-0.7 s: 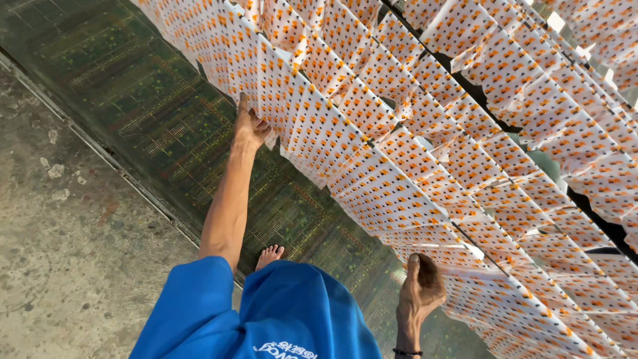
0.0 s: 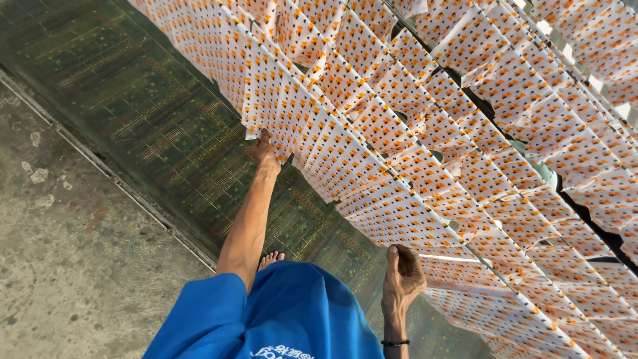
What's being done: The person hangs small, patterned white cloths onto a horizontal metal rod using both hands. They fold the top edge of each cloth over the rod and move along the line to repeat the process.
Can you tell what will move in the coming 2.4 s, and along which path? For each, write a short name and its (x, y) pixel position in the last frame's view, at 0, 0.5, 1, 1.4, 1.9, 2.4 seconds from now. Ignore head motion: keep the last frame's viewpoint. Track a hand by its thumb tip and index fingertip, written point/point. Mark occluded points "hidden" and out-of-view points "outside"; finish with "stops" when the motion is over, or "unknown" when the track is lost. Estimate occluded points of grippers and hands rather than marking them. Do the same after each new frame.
white cloth with orange and dark dot pattern: (459, 278) (459, 278) (459, 278) (459, 278) (590, 350) (584, 351)
left hand: (268, 131)/(271, 138) (263, 128)/(267, 132) (268, 141)/(270, 154) (391, 268)/(391, 268) outside outside
right hand: (393, 251)/(393, 247) (401, 257)/(398, 255) (441, 284)/(443, 284) (550, 357)/outside outside/(541, 358) (527, 355)/(523, 351)

